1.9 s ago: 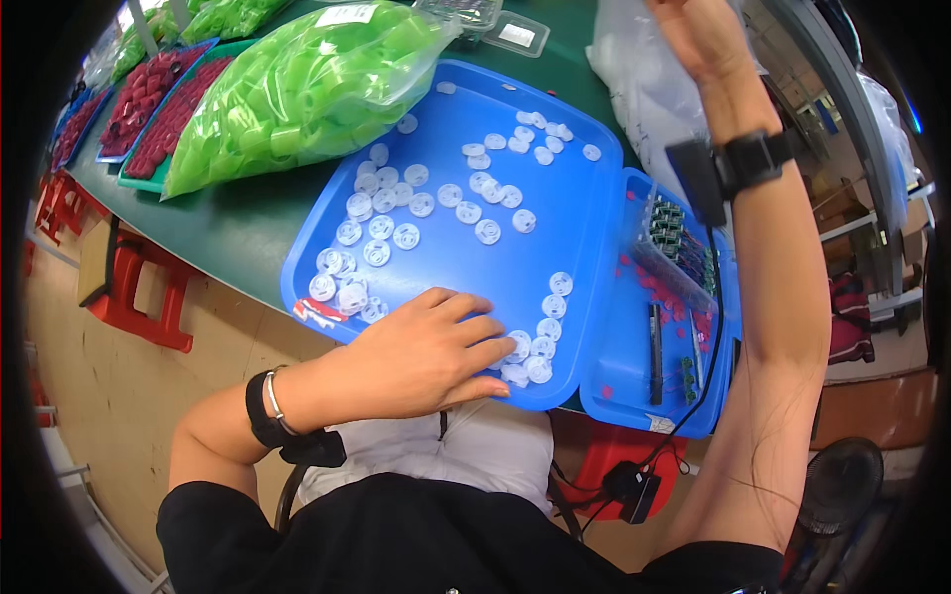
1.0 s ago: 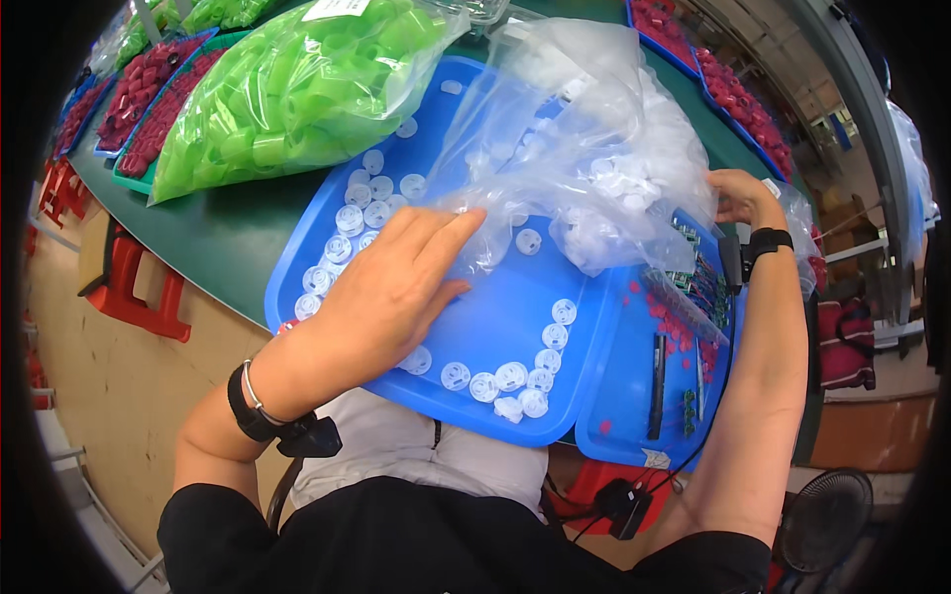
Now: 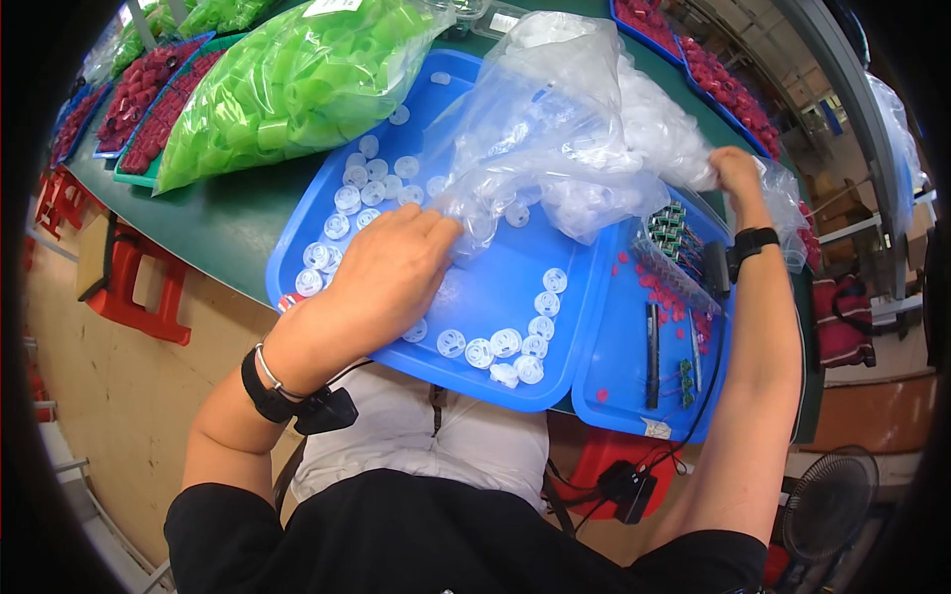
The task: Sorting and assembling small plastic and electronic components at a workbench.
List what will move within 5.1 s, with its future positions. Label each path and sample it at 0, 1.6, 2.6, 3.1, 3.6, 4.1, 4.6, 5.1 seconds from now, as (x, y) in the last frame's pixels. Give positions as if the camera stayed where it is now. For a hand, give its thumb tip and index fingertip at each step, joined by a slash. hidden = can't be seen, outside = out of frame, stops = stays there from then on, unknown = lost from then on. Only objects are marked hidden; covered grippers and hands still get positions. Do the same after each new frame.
clear plastic bag of white discs: (572, 134) (537, 114) (593, 100) (600, 109) (521, 137) (554, 161) (582, 130) (570, 125)
left hand: (438, 259)/(453, 235) (446, 272)/(454, 258) (470, 287)/(473, 268) (500, 341)/(491, 313) (505, 353)/(516, 288) (474, 216)/(483, 181) (561, 68)/(504, 44) (530, 63)/(512, 66)
right hand: (710, 156)/(708, 158) (643, 26)/(635, 31) unknown

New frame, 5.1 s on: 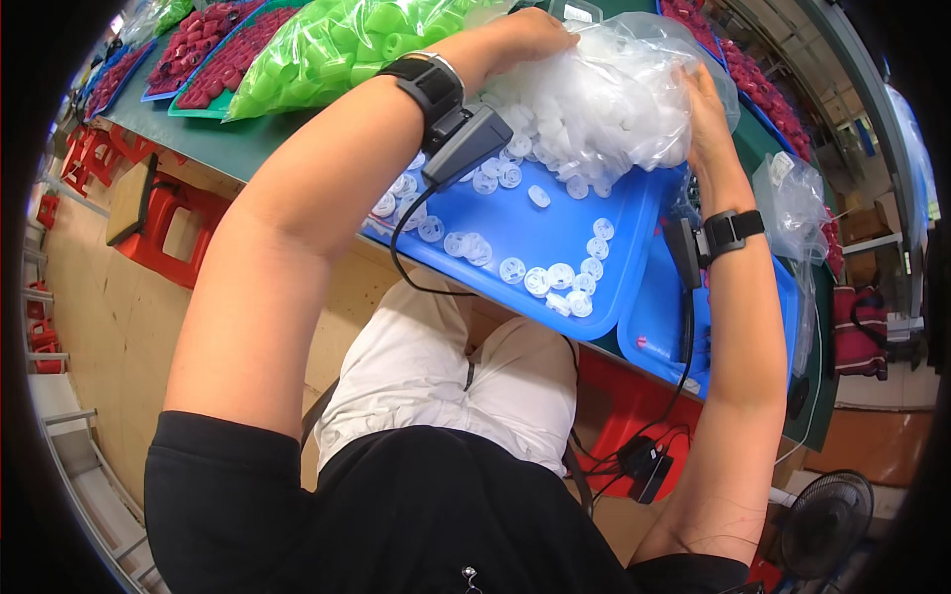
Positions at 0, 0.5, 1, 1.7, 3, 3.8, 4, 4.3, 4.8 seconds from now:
clear plastic bag of white discs: (617, 101) (611, 103) (626, 80) (618, 106) (685, 76) (641, 72) (639, 72) (659, 47) (664, 59)
left hand: (585, 44)/(567, 46) (588, 1)/(569, 16) (585, 1)/(598, 19) (599, 23)/(583, 40) outside outside outside/(585, 11) outside outside
right hand: (675, 65)/(679, 59) (686, 103)/(661, 100) (667, 78)/(655, 71) (669, 90)/(640, 78) (760, 87)/(743, 58) (738, 88)/(704, 70) (720, 87)/(676, 69) (754, 72)/(718, 29) (765, 71)/(723, 37)

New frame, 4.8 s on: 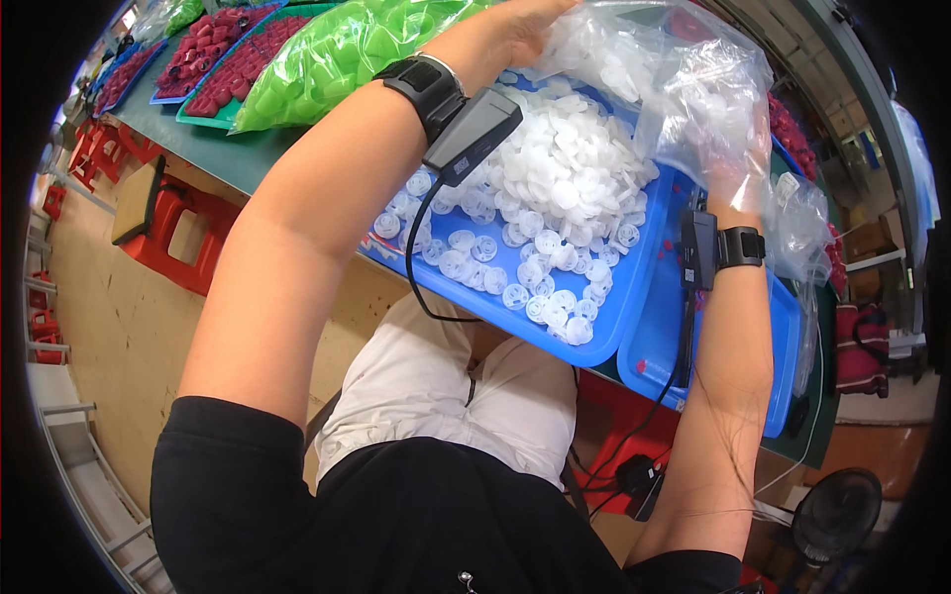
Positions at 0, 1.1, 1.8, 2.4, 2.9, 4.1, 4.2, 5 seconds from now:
clear plastic bag of white discs: (676, 82) (688, 77) (656, 43) (620, 53) (633, 71) (631, 99) (633, 97) (743, 96)
pile of white plastic discs: (557, 175) (557, 175) (557, 175) (557, 175) (549, 201) (536, 190) (533, 187) (544, 177)
left hand: outside/(589, 4) outside/(539, 7) (614, 25)/(619, 35) outside (602, 185)/(595, 138) (535, 270)/(577, 217) (535, 272)/(576, 217) (531, 279)/(573, 219)
right hand: (776, 95)/(735, 59) (785, 80)/(756, 65) (669, 84)/(723, 71) (621, 50)/(644, 9) (705, 73)/(699, 73) (646, 91)/(660, 55) (664, 81)/(672, 55) (809, 64)/(807, 65)

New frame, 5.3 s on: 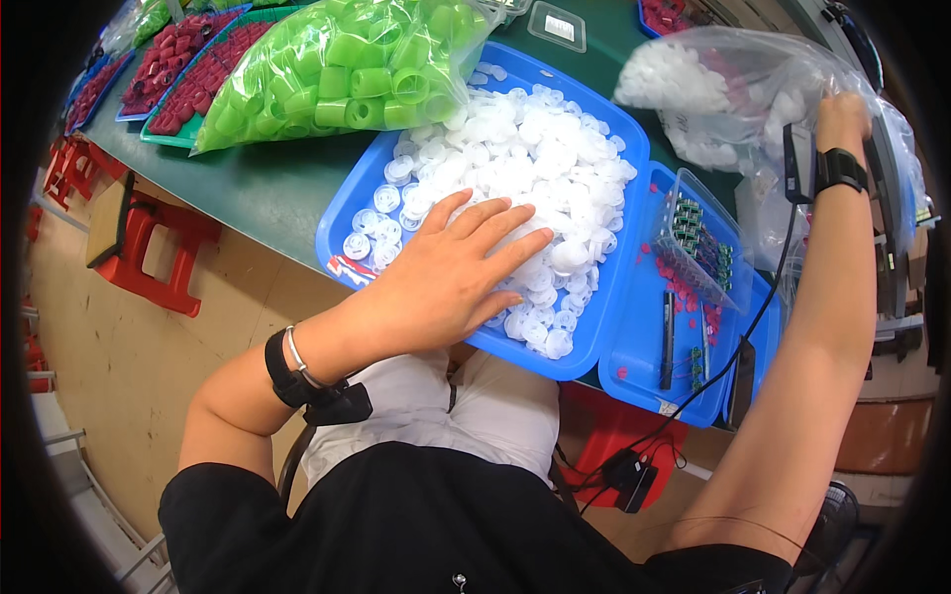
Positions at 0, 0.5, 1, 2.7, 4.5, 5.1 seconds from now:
clear plastic bag of white discs: (736, 101) (702, 111) (705, 95) (615, 84) (601, 78) (579, 91)
right hand: (829, 104)/(835, 106) (723, 124)/(738, 104) (750, 32)/(736, 12) unknown

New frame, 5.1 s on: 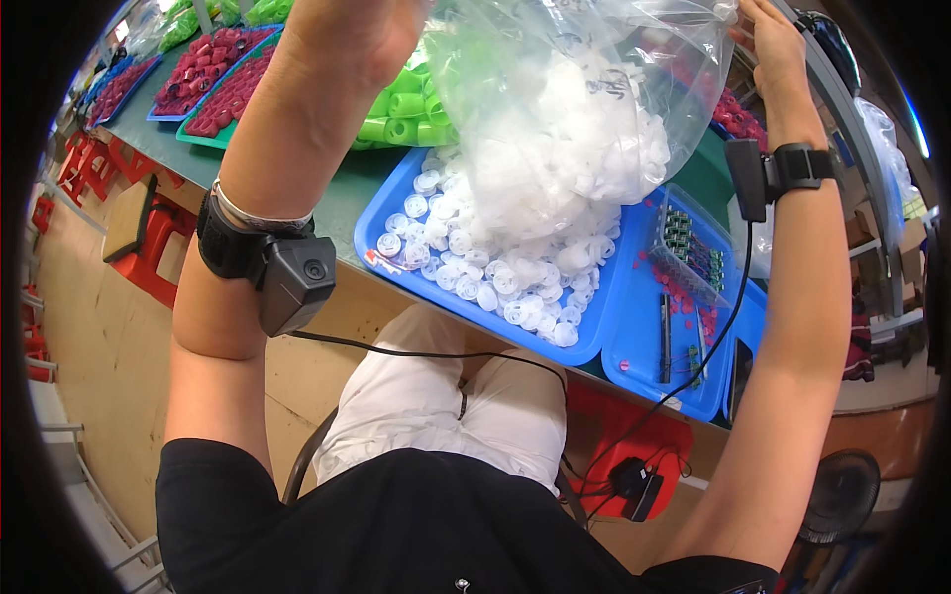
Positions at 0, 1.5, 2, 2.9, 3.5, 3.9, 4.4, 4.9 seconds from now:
clear plastic bag of white discs: (572, 111) (593, 121) (556, 137) (539, 133) (541, 124) (539, 121) (536, 128) (543, 142)
left hand: outside (625, 123)/(634, 89) (629, 95)/(639, 69) (611, 10)/(627, 4) outside unknown
right hand: outside outside (601, 89)/(592, 80) (611, 73)/(593, 62) (650, 57)/(635, 39) (643, 50)/(637, 25) (653, 58)/(644, 34) (644, 78)/(609, 45)

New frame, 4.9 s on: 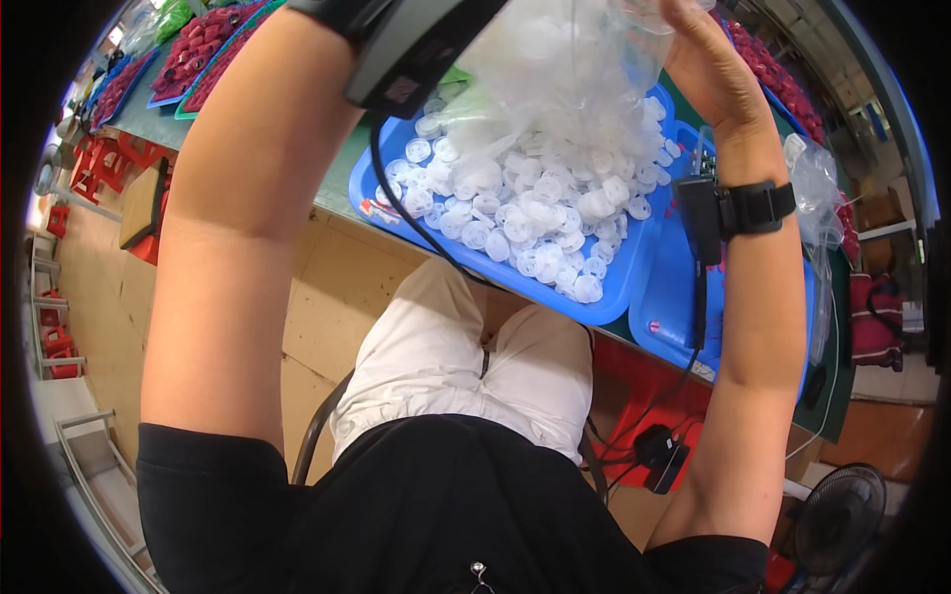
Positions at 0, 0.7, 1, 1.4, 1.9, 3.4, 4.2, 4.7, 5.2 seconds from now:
clear plastic bag of white discs: (550, 74) (645, 46) (641, 39) (664, 21) (652, 31) (708, 77) (719, 75) stops
pile of white plastic discs: (532, 193) (532, 193) (532, 193) (532, 193) (532, 193) (532, 193) (557, 166) (552, 164) (563, 167)
left hand: outside (581, 10)/outside (576, 32)/(561, 9) outside outside (655, 18)/(635, 22) (575, 64)/(558, 34) (576, 90)/(568, 51) (584, 77)/(569, 40)
right hand: outside (672, 51)/(652, 40) (666, 55)/(647, 42) (707, 40)/(688, 22) (747, 22)/(721, 36) (747, 108)/(748, 100) (669, 136)/(653, 112) (618, 68)/(603, 54) (679, 132)/(673, 118)

